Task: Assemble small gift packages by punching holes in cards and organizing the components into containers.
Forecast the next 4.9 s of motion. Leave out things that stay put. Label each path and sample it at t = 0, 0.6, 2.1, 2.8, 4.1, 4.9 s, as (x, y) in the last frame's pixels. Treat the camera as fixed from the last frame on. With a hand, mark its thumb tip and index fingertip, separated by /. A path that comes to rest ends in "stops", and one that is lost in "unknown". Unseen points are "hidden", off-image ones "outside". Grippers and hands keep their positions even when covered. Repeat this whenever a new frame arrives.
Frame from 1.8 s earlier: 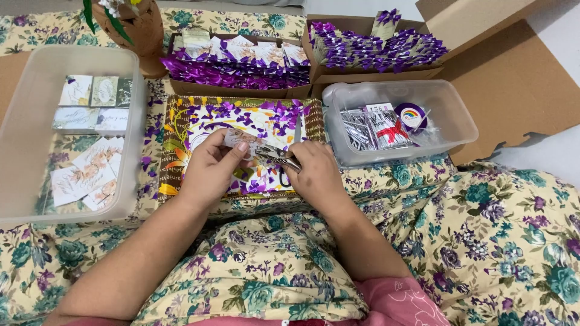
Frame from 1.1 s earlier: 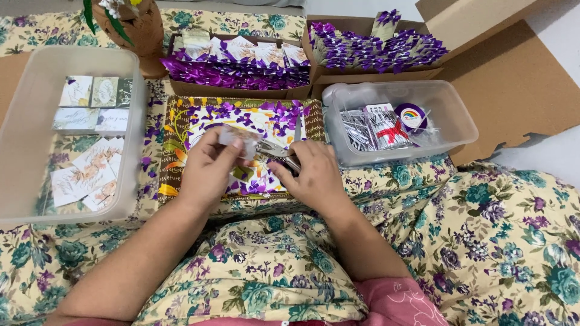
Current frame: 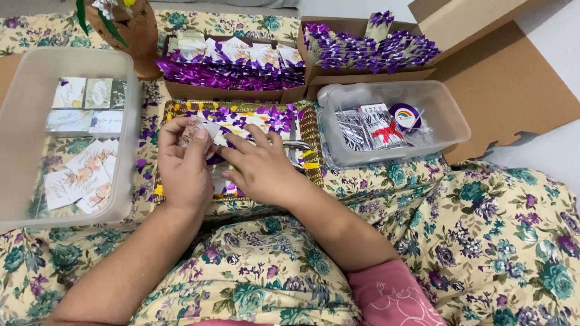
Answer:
small floral gift card: (199, 134) (202, 133) (237, 158) (250, 170) (259, 174) (259, 178)
small purple ribbon bow: hidden hidden (249, 145) hidden (257, 157) (265, 161)
left hand: (201, 131)/(190, 121) (205, 133)/(193, 123) (253, 154)/(247, 148) (257, 164)/(261, 154) (258, 168)/(255, 149) (255, 162)/(255, 155)
right hand: (227, 173)/(223, 154) (225, 175)/(220, 163) (262, 180)/(260, 141) (279, 162)/(268, 161) (267, 156)/(269, 151) (272, 162)/(266, 146)

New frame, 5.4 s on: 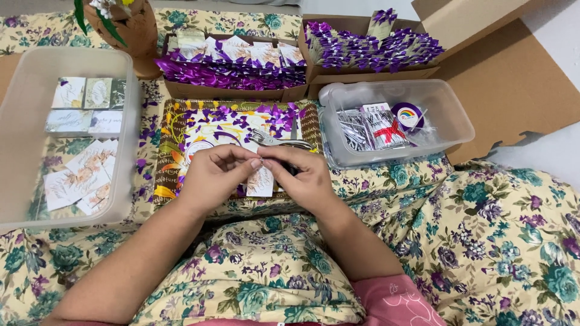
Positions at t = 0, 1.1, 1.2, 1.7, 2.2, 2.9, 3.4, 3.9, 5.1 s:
small floral gift card: (260, 182) (259, 183) (259, 183) (261, 182) (261, 182) (265, 192) (265, 199) (263, 188) (264, 185)
small purple ribbon bow: hidden (263, 163) (263, 162) hidden hidden (274, 176) (276, 180) (268, 168) (272, 167)
left hand: (256, 164)/(256, 158) (256, 163)/(256, 160) (256, 164)/(255, 161) (256, 164)/(257, 159) (259, 162)/(260, 155) (266, 176)/(267, 168) (267, 184)/(268, 176) (262, 173)/(263, 164) (262, 170)/(263, 161)
right hand: (263, 162)/(257, 150) (263, 167)/(260, 154) (264, 166)/(261, 152) (264, 167)/(261, 160) (265, 166)/(265, 156) (270, 164)/(270, 151) (278, 168)/(287, 158) (276, 169)/(280, 148) (302, 141)/(298, 110)

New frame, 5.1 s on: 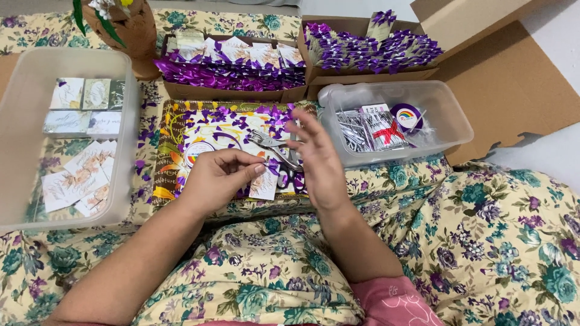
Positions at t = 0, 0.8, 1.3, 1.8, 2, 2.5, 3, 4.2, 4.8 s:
right hand: (302, 141)/(298, 109) (282, 154)/(270, 146) (269, 168)/(267, 163) (267, 167)/(264, 162) (269, 168)/(265, 160) (266, 166)/(264, 160) (268, 169)/(265, 163) (267, 169)/(264, 165) (269, 174)/(269, 166)

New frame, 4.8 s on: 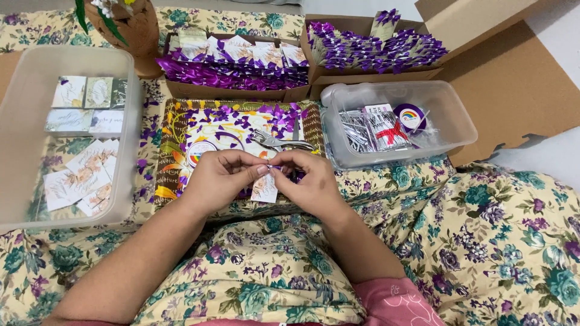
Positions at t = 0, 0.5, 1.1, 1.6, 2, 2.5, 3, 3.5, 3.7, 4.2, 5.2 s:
small floral gift card: (265, 188) (265, 185) (264, 187) (266, 188) (262, 190) (263, 187) (259, 186) (264, 185) (265, 185) (264, 181) (249, 73)
small purple ribbon bow: (275, 168) (270, 167) (264, 166) (269, 168) (267, 167) (265, 169) (269, 167) (264, 166) (269, 165) (269, 162) (226, 55)
left hand: (263, 169)/(263, 164) (262, 168)/(262, 162) (261, 175)/(262, 162) (265, 178)/(264, 152) (265, 177)/(266, 153) (254, 155)/(263, 148) (258, 170)/(264, 169) (255, 159)/(262, 164) (260, 167)/(266, 168) (260, 167)/(267, 164) (248, 147)/(266, 142)
right hand: (271, 172)/(271, 164) (277, 167)/(271, 163) (276, 168)/(269, 165) (275, 171)/(280, 149) (274, 173)/(277, 140) (277, 172)/(279, 141) (270, 177)/(271, 144) (273, 168)/(275, 142) (272, 168)/(275, 141) (273, 166)/(272, 151) (258, 82)/(263, 76)

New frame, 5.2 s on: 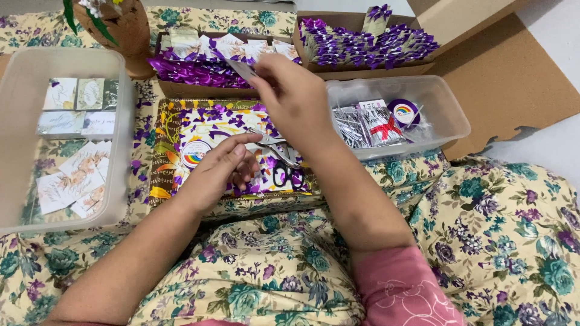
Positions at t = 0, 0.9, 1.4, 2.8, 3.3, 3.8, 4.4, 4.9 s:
purple ribbon spool with rainbow label: (196, 154) (196, 154) (196, 154) (204, 144) (214, 153) stops
purple satin ribbon strip: hidden hidden hidden (268, 158) (256, 153) (265, 149) (264, 146) (263, 156)
left hand: (243, 146)/(262, 140) (256, 166)/(268, 159) (255, 161)/(267, 156) (223, 161)/(236, 145) (257, 172)/(256, 141) (251, 162)/(258, 148) (255, 167)/(255, 165) (256, 167)/(255, 171)
right hand: (251, 79)/(256, 74) (233, 66)/(216, 66) (214, 62)/(202, 44) (268, 150)/(263, 144) (263, 145)/(270, 130) (274, 136)/(280, 129) (277, 132)/(281, 126) (274, 141)/(274, 133)

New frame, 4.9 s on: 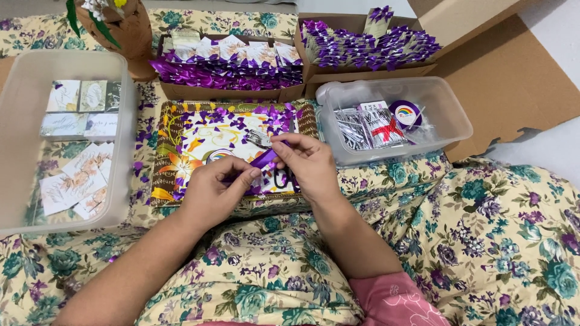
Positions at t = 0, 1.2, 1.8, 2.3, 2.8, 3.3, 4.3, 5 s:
left hand: (257, 170)/(256, 175) (254, 174)/(247, 137) (252, 174)/(248, 140) (254, 176)/(251, 140) (254, 174)/(253, 140) (254, 173)/(250, 138) (254, 175)/(248, 135) (255, 174)/(264, 173)
right hand: (275, 144)/(274, 136) (261, 161)/(265, 143) (269, 150)/(268, 144) (269, 148)/(266, 141) (270, 144)/(267, 143) (265, 150)/(265, 140) (272, 150)/(271, 140) (272, 145)/(271, 146)

